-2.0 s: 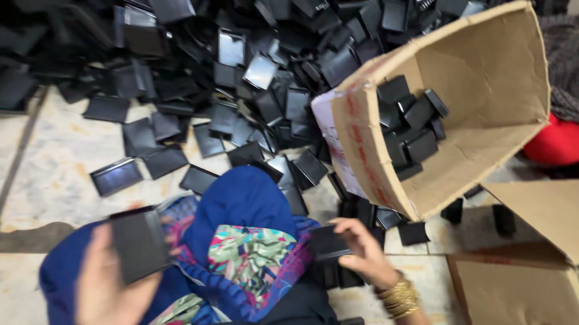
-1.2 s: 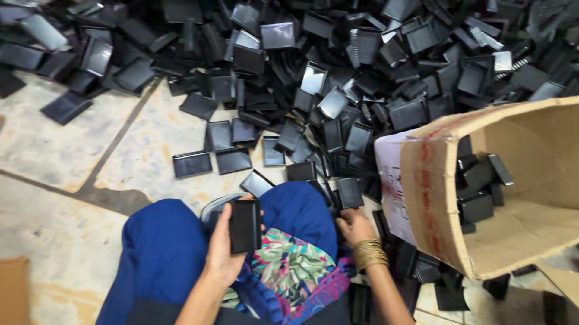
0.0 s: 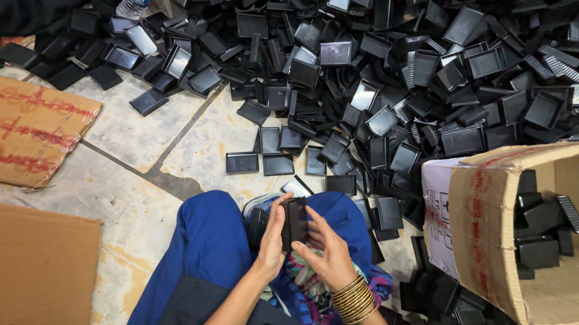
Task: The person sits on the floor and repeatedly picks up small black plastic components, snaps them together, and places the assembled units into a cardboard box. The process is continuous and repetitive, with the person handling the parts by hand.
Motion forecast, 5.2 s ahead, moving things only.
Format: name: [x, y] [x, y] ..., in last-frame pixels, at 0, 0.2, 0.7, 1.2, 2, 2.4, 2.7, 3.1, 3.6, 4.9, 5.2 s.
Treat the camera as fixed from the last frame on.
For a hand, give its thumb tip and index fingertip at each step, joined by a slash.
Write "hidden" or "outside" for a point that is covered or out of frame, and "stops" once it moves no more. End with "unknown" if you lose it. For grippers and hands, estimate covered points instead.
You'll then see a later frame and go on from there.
black plastic case half: [289, 226] [291, 225] [295, 227] [277, 258] [554, 255] stops
black plastic case half: [299, 222] [301, 221] [298, 227] [277, 260] [554, 255] stops
black plastic case half: [257, 226] [257, 226] [257, 226] hidden hidden hidden hidden [278, 220] [301, 242] [315, 292] [308, 291]
black plastic case half: hidden hidden hidden hidden [394, 214] [394, 214] [393, 215] [378, 216] [335, 244] [368, 202] hidden
left hand: [277, 207]/[292, 196] [277, 208]/[291, 196] [274, 209]/[291, 196] [259, 215]/[260, 219] [269, 227]/[264, 206] [277, 240]/[270, 202] [276, 243]/[271, 208] [259, 208]/[281, 196] [274, 218]/[296, 211] [304, 223]/[314, 214] [280, 207]/[290, 197]
right hand: [294, 246]/[308, 208] [296, 245]/[310, 208] [293, 246]/[309, 209] [284, 287]/[289, 273] [292, 256]/[293, 240] [356, 194]/[346, 184] [362, 206]/[368, 194] [390, 217]/[384, 205] [325, 255]/[333, 232] [375, 231]/[376, 229] [314, 317]/[317, 283]

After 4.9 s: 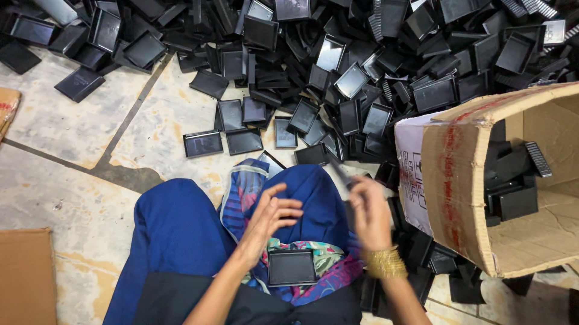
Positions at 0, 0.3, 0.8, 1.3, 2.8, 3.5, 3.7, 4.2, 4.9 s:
black plastic case half: [291, 267] [284, 267] [321, 222] [293, 244] [285, 248] [285, 248] [285, 248] [295, 238] [291, 242]
black plastic case half: hidden [259, 216] [285, 239] hidden [258, 194] [275, 240] [453, 179] [523, 143] hidden
black plastic case half: [304, 116] [304, 116] [304, 116] [288, 141] [262, 193] [277, 240] [454, 179] [523, 143] hidden
black plastic case half: [369, 192] [369, 192] [369, 192] [369, 192] [369, 192] [369, 192] [369, 192] [365, 190] [314, 191]
left hand: [273, 199]/[285, 188] [245, 187]/[256, 173] [290, 212]/[296, 214] [293, 214]/[289, 199] [241, 187]/[259, 167] [233, 202]/[252, 209] [216, 192]/[243, 185] [310, 245]/[295, 203] [284, 173]/[274, 166]
right hand: [349, 197]/[350, 196] [292, 293]/[292, 259] [321, 240]/[325, 202] [288, 157]/[296, 134] [253, 216]/[269, 168] [283, 252]/[285, 232] [397, 224]/[393, 191] [364, 209]/[376, 189] [333, 124]/[364, 102]

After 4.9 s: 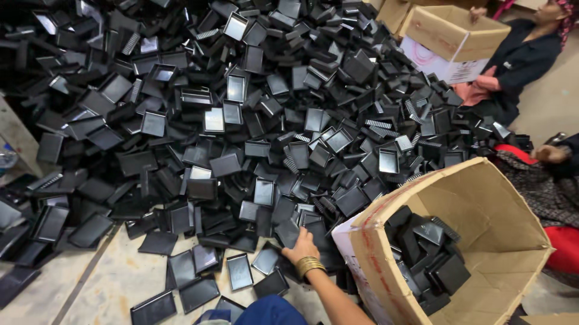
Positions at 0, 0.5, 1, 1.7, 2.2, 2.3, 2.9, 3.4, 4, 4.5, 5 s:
black plastic case half: [281, 323] outside outside outside outside [374, 276] hidden hidden hidden hidden hidden
black plastic case half: [289, 233] outside outside outside outside [374, 276] hidden hidden hidden hidden hidden
black plastic case half: hidden hidden hidden hidden hidden hidden hidden [302, 244] outside outside outside
left hand: [246, 313]/[234, 308] outside/[224, 313] outside/[204, 319] outside outside outside outside outside outside outside/[200, 320] outside/[222, 318]
right hand: [280, 247]/[301, 220] outside outside outside outside [355, 320]/[342, 286] [322, 204]/[333, 192] [304, 241]/[308, 228] outside outside/[297, 315] outside/[242, 312]

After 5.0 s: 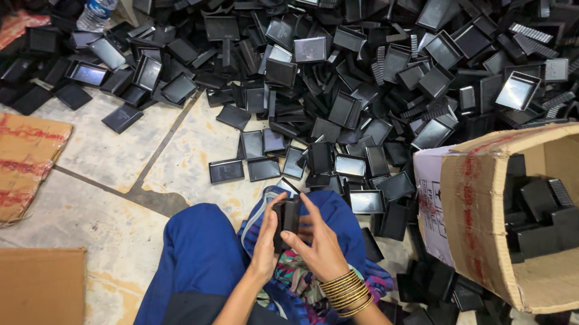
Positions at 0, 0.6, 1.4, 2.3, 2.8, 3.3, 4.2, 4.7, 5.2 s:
black plastic case half: [291, 221] [289, 232] outside hidden hidden hidden hidden hidden hidden
black plastic case half: [280, 226] [288, 231] outside hidden hidden hidden hidden hidden hidden
black ribbed plastic case half: hidden hidden hidden [265, 215] [275, 221] [277, 225] [288, 256] hidden hidden
black plastic case half: hidden hidden hidden [325, 170] [334, 221] [287, 218] [289, 257] hidden hidden
black plastic case: hidden hidden hidden hidden hidden hidden [267, 193] [267, 193] [294, 180]
left hand: [270, 211]/[284, 195] [257, 210]/[275, 211] [244, 213]/[267, 209] [248, 205]/[265, 196] [265, 205]/[276, 193] [269, 209]/[283, 194] [261, 219]/[270, 233] [223, 215]/[241, 203] [214, 211]/[231, 203]
right hand: [284, 237]/[304, 196] [287, 249]/[296, 223] [380, 222]/[382, 201] [334, 172]/[336, 166] [321, 229]/[346, 211] [283, 232]/[295, 193] [290, 277]/[295, 257] [300, 212]/[292, 184] [300, 180]/[283, 183]

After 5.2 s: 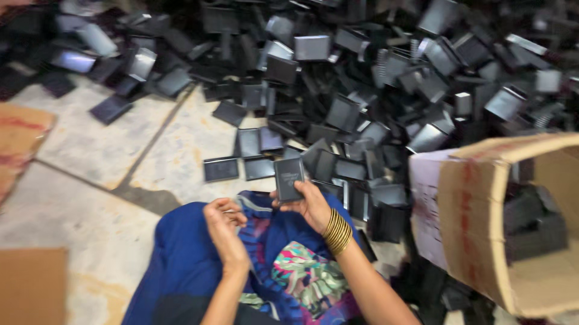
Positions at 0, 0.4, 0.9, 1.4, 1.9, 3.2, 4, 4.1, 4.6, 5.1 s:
black plastic case: [289, 180] [557, 242] [557, 242] [557, 242] hidden hidden hidden hidden hidden hidden
black plastic case half: hidden hidden [375, 206] [289, 216] hidden [267, 220] [263, 220] [264, 222] [266, 222] [269, 220]
black plastic case half: hidden hidden hidden hidden [315, 123] [278, 212] [273, 217] [278, 214] [278, 217] [273, 220]
left hand: [208, 210]/[225, 202] [208, 212]/[230, 205] [255, 211]/[265, 209] [282, 224]/[280, 213] [265, 218]/[272, 214] [247, 204]/[266, 186] [246, 206]/[259, 187] [244, 205]/[258, 186] [248, 206]/[260, 187] [249, 206]/[262, 187]
right hand: [297, 180]/[278, 182] [461, 216]/[432, 174] [365, 221]/[372, 222] [286, 232]/[298, 184] [300, 124]/[325, 108] [264, 234]/[283, 185] [269, 238]/[277, 193] [274, 235]/[283, 191] [268, 237]/[284, 191] [263, 243]/[277, 196]

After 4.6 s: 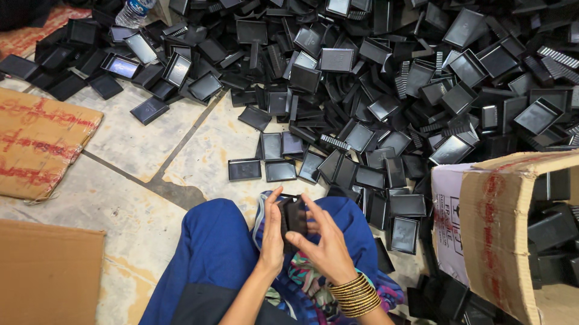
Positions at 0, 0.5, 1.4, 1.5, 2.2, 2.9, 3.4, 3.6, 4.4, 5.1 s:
black plastic case half: [285, 224] [288, 222] [419, 247] [521, 256] hidden hidden hidden hidden hidden hidden
black plastic case half: [297, 219] [292, 222] [419, 247] [521, 256] hidden hidden hidden hidden hidden hidden
black plastic case half: hidden hidden hidden hidden [323, 155] [267, 213] [277, 217] [277, 219] [293, 225] [294, 259]
black plastic case half: hidden hidden hidden hidden hidden [304, 192] [355, 235] [344, 236] [299, 225] [296, 259]
left hand: [269, 207]/[281, 190] [271, 207]/[283, 190] [250, 213]/[281, 209] [250, 209]/[278, 206] [284, 212]/[284, 206] [250, 197]/[264, 184] [258, 199]/[278, 189] [261, 201]/[278, 189] [280, 209]/[295, 195] [284, 212]/[277, 194]
right hand: [287, 237]/[304, 195] [282, 243]/[297, 200] [426, 237]/[401, 227] [449, 255]/[418, 214] [328, 163]/[332, 153] [295, 203]/[310, 164] [351, 264]/[350, 209] [332, 257]/[349, 222] [292, 245]/[304, 200] [302, 269]/[299, 253]

